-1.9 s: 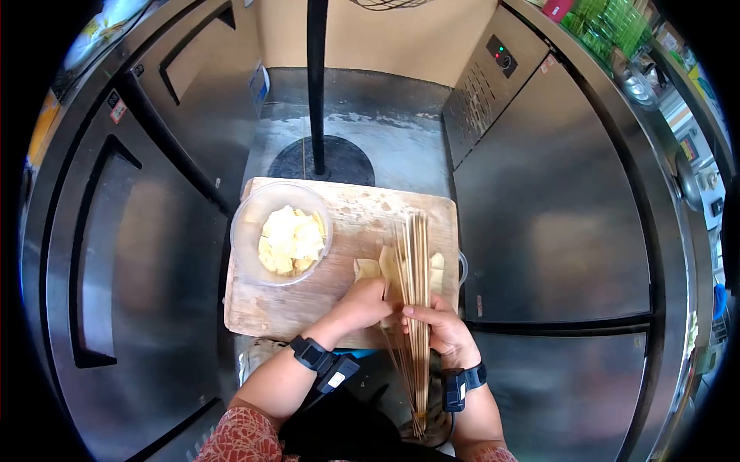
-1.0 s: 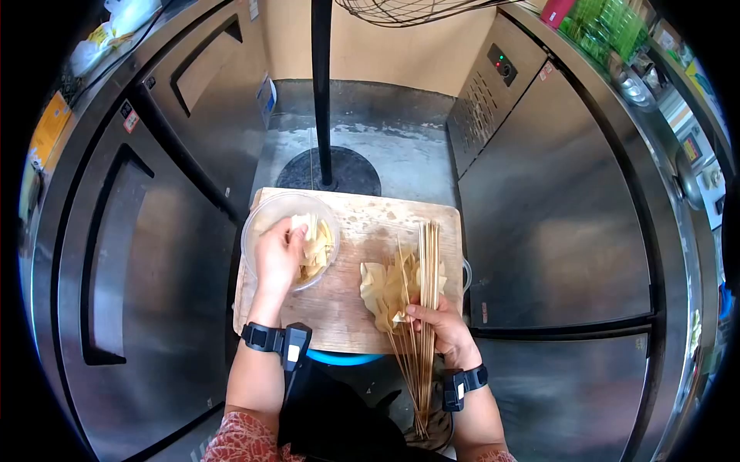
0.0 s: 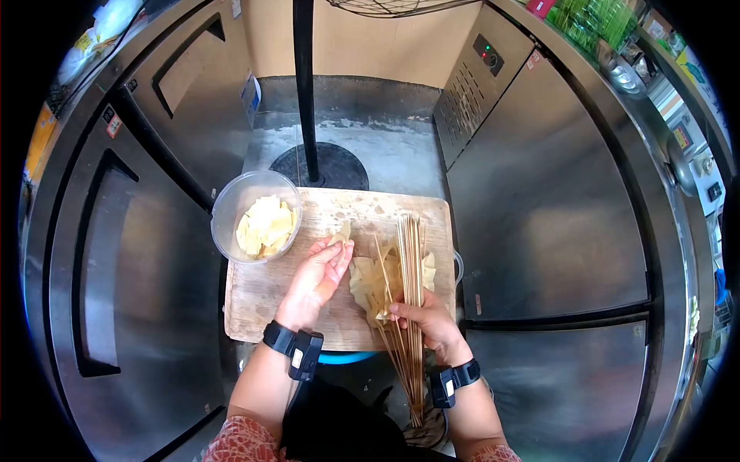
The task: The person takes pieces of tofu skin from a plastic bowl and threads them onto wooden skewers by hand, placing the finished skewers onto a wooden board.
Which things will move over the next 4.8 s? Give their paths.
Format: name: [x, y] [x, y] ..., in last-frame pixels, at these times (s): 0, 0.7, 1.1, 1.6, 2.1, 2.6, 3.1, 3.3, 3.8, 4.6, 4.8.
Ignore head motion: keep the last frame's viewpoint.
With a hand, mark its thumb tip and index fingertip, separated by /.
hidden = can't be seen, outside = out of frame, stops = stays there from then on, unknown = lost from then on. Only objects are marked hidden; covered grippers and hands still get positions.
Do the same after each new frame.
strip of tofu skin: [341, 233] [357, 222] [372, 231] [351, 237] [365, 248] [375, 257] [393, 282] [390, 286] [385, 267] hidden hidden
left hand: [338, 243]/[334, 236] [355, 229]/[354, 218] [367, 239]/[368, 228] [347, 226]/[347, 224] [362, 242]/[368, 237] [370, 249]/[375, 233] [391, 290]/[389, 269] [390, 285]/[387, 274] [379, 275]/[372, 275] [283, 245]/[281, 234] [274, 236]/[275, 228]
right hand: [392, 306]/[397, 299] [384, 312]/[388, 305] [385, 307]/[390, 299] [378, 316]/[383, 306] [380, 312]/[386, 302] [385, 308]/[390, 300] [396, 300]/[398, 291] [393, 303]/[393, 292] [402, 314]/[394, 299] [389, 310]/[385, 305] [392, 308]/[386, 302]

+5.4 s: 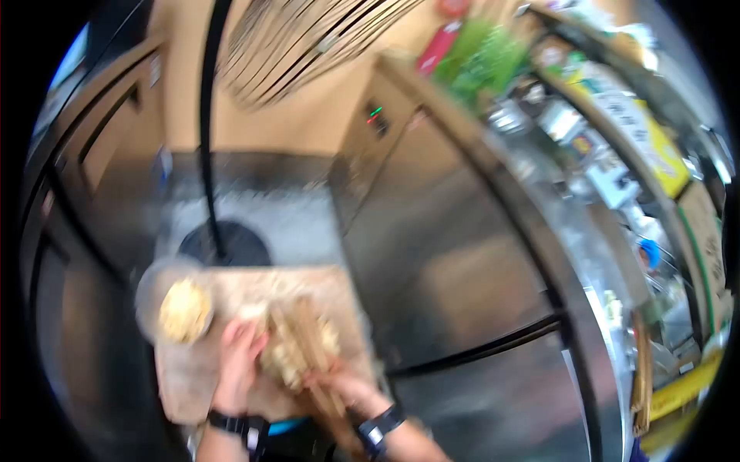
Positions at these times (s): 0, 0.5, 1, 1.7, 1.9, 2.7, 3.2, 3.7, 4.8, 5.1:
strip of tofu skin: [251, 314] [255, 312] [244, 301] [251, 302] [250, 302] [256, 315] [267, 326] [262, 326] [284, 341] [288, 341]
left hand: [253, 325]/[251, 319] [258, 313]/[253, 313] [246, 302]/[243, 302] [256, 309]/[256, 304] [253, 308]/[254, 301] [256, 316]/[255, 307] [259, 318]/[260, 307] [255, 321]/[257, 310] [288, 351]/[279, 321] [298, 355]/[272, 310]

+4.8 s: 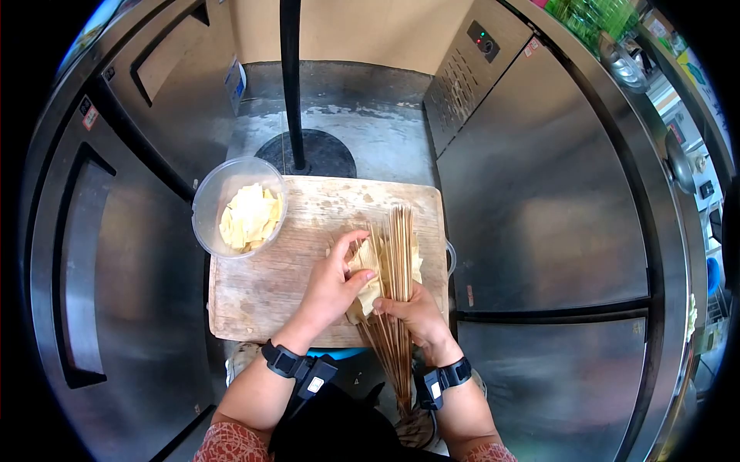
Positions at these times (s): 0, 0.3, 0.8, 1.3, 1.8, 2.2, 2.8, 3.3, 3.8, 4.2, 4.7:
strip of tofu skin: [364, 261] [370, 261] [374, 257] [368, 266] [362, 269] [366, 266] [373, 267] [371, 268] [370, 268] [370, 268] [359, 276]
strip of tofu skin: hidden hidden hidden hidden [250, 205] [245, 197] [339, 231] [347, 228] [353, 233] [347, 229] [332, 215]
left hand: [367, 273]/[363, 236] [378, 280]/[357, 222] [375, 270]/[360, 236] [367, 259]/[357, 240] [266, 212]/[257, 227] [240, 198]/[235, 191] [330, 215]/[333, 221] [339, 229]/[338, 219] [338, 227]/[336, 226] [338, 221]/[330, 208] [330, 214]/[318, 186]
right hand: [377, 302]/[379, 290] [380, 298]/[382, 286] [383, 300]/[386, 292] [381, 305]/[382, 298] [382, 305]/[383, 299] [385, 303]/[387, 297] [388, 302]/[390, 296] [387, 302]/[390, 296] [385, 302]/[388, 297] [385, 306]/[388, 301] [372, 313]/[377, 307]

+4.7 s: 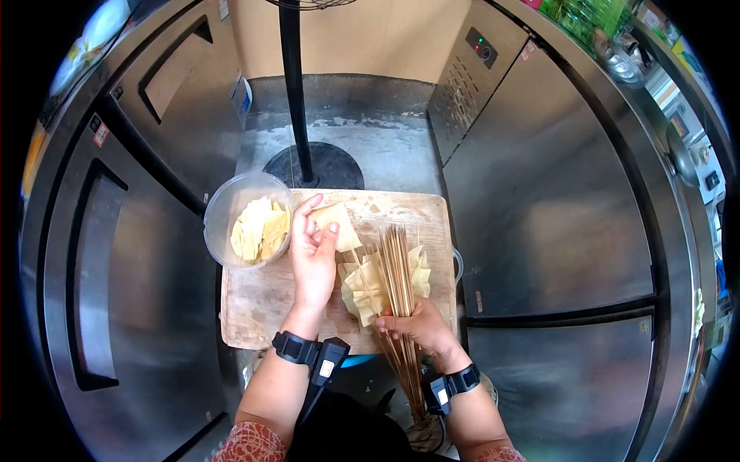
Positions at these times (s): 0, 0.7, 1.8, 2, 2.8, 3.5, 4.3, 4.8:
bundle of wooden skewers: [402, 310] [403, 308] [408, 302] [404, 303] [411, 301] [406, 305] [408, 302] [420, 300]
strip of tofu skin: [365, 284] [366, 283] [373, 293] [368, 295] [369, 295] [370, 295] [373, 302] hidden
strip of tofu skin: [338, 226] [348, 229] [374, 256] [366, 253] [377, 241] [368, 252] [378, 266] [395, 258]
left hand: [336, 225]/[324, 199] [355, 241]/[352, 214] [374, 248]/[378, 242] [357, 236]/[357, 222] [381, 261]/[386, 240] [356, 239]/[358, 231] [370, 251]/[376, 239] [398, 288]/[386, 242]
right hand: [379, 320]/[384, 314] [379, 319]/[386, 312] [384, 310]/[390, 305] [379, 314]/[385, 309] [386, 310]/[393, 306] [381, 317]/[387, 311] [382, 312]/[388, 307] [395, 299]/[397, 295]

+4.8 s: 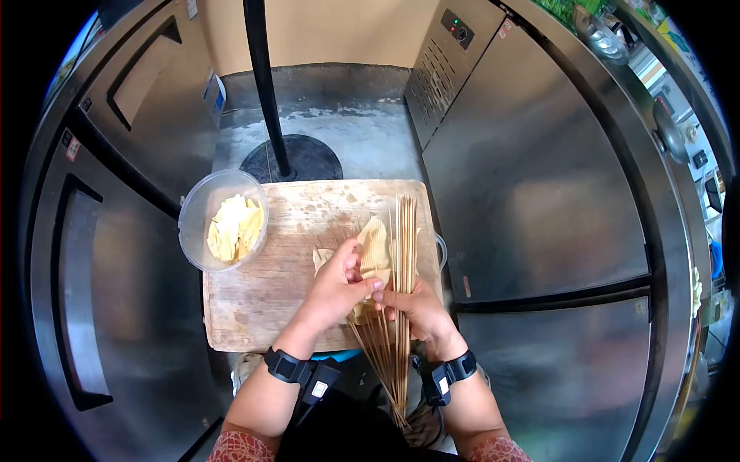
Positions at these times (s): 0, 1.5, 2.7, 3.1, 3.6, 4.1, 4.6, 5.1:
bundle of wooden skewers: [402, 291] [387, 297] [397, 294] [396, 297] [399, 294] [398, 296] [394, 295] [390, 298]
strip of tofu skin: [373, 248] [353, 267] [359, 266] [358, 267] [358, 264] [358, 267] stops
strip of tofu skin: hidden hidden [234, 207] [229, 206] [308, 219] [315, 199] [321, 224] [320, 225]
left hand: [379, 279]/[363, 232] [316, 240]/[314, 222] [230, 211]/[226, 209] [221, 205]/[214, 205] [308, 225]/[307, 218] [322, 227]/[322, 223] [309, 228]/[318, 225] [307, 223]/[309, 215]
right hand: [377, 292]/[378, 287] [378, 295]/[372, 291] [381, 290]/[380, 286] [380, 294]/[378, 289] [380, 298]/[376, 282] [380, 298]/[375, 282] [373, 295]/[373, 287] [366, 304]/[367, 287]

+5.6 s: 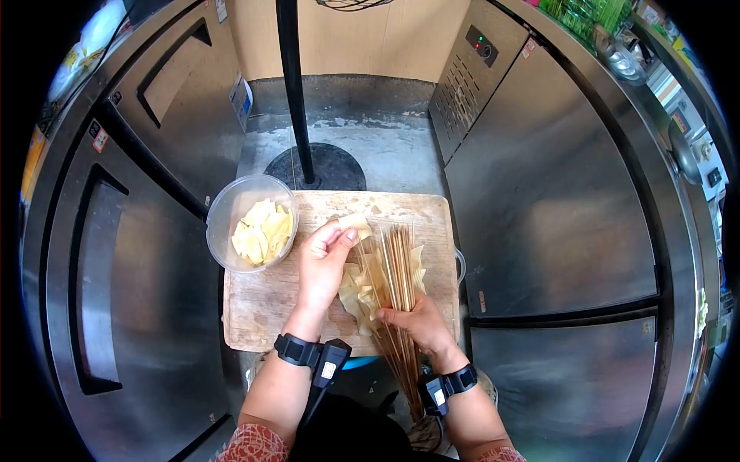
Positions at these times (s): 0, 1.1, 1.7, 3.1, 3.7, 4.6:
strip of tofu skin: [354, 228] [359, 248] [350, 245] [354, 245] [380, 250] [382, 257]
left hand: [355, 232]/[358, 220] [352, 231]/[354, 230] [342, 228]/[330, 205] [346, 231]/[349, 221] [381, 264]/[363, 229] [385, 285]/[382, 256]
right hand: [379, 313]/[382, 295] [379, 312]/[384, 305] [373, 314]/[378, 301] [377, 315]/[379, 299] [392, 306]/[393, 289] [390, 302]/[391, 288]

